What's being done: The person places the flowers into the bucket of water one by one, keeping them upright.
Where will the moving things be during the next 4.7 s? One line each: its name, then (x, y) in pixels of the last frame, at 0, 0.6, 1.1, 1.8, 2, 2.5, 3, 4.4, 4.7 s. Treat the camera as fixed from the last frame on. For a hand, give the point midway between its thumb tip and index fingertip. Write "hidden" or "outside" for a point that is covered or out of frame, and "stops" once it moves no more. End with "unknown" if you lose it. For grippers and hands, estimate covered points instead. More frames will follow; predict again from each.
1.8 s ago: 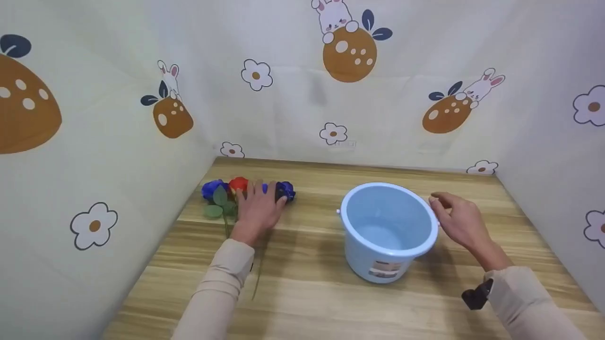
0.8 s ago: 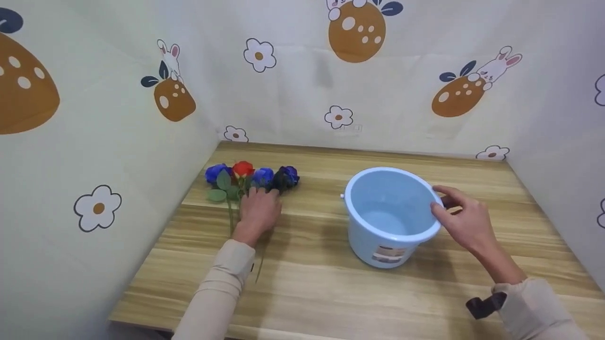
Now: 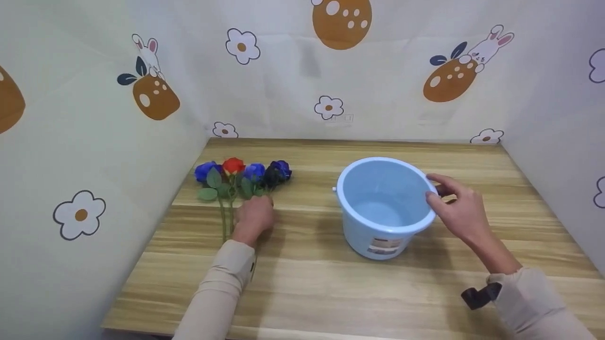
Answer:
dark blue rose: (272, 178) (271, 178) (274, 177) (277, 144) (279, 132) (282, 92) (293, 77) (396, 104) (411, 112)
left hand: (265, 216) (266, 218) (266, 216) (279, 186) (284, 176) (295, 142) (308, 128) (385, 160) (393, 167)

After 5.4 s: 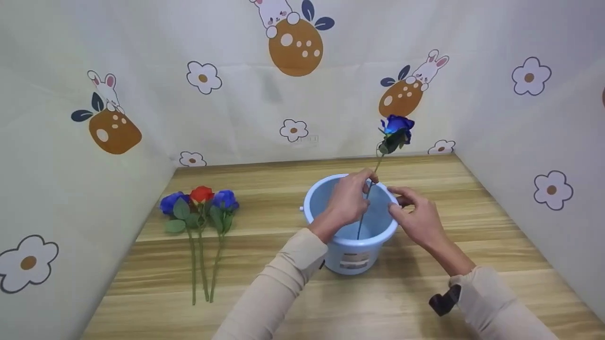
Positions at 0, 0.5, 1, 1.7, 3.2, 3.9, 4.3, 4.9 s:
dark blue rose: (389, 145) (394, 155) (395, 161) (379, 159) stops
left hand: (369, 194) (372, 200) (370, 204) (369, 208) (327, 190) (283, 187) (253, 203) (226, 221)

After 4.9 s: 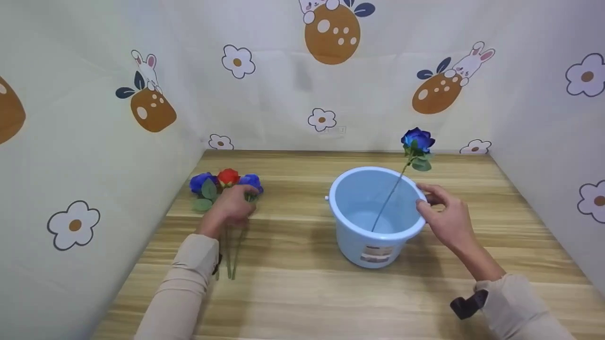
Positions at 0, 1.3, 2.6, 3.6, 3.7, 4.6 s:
bright blue rose: (249, 195) (248, 197) (249, 196) (262, 176) (263, 175) (273, 161)
left hand: (251, 204) (244, 230) (245, 225) (260, 207) (260, 206) (274, 195)

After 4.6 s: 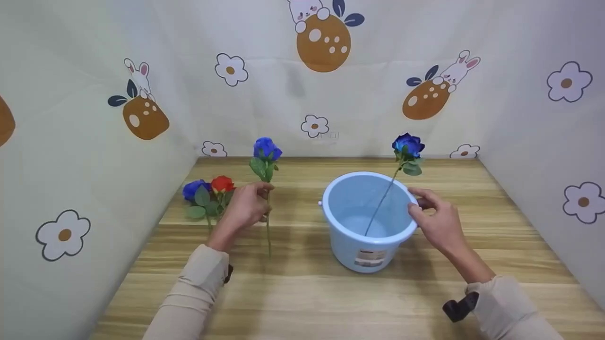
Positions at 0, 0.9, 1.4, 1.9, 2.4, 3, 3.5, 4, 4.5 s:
bright blue rose: (267, 167) (272, 161) (284, 152) (296, 145) (300, 142) (308, 138) (328, 140) (352, 145) (367, 151)
left hand: (268, 201) (280, 191) (293, 182) (306, 174) (313, 170) (322, 169) (337, 177) (353, 186) (364, 192)

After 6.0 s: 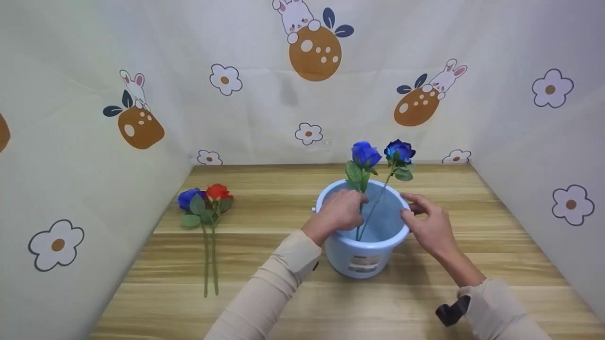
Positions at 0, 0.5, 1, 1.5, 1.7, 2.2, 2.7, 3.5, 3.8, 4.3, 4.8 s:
left hand: (360, 214) (359, 213) (347, 202) (328, 192) (320, 190) (293, 192) (266, 201) (235, 218) (223, 224) (213, 233) (212, 239)

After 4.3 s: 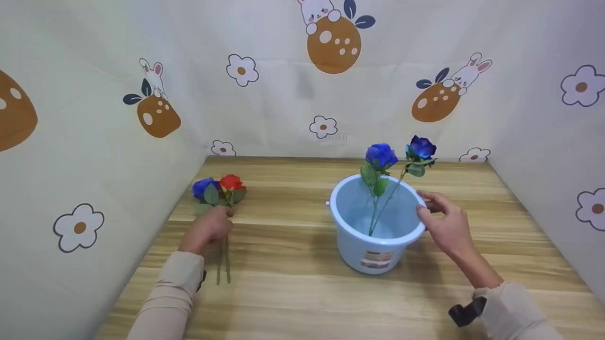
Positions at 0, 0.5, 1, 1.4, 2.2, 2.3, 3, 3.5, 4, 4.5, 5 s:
red rose: (231, 194) (231, 194) (230, 194) (228, 195) (234, 195) (235, 192) (253, 172) (264, 162) (278, 155) (282, 147) (282, 142)
left hand: (226, 223) (225, 228) (225, 233) (230, 232) (228, 227) (229, 225) (250, 213) (263, 206) (279, 199) (289, 187) (296, 180)

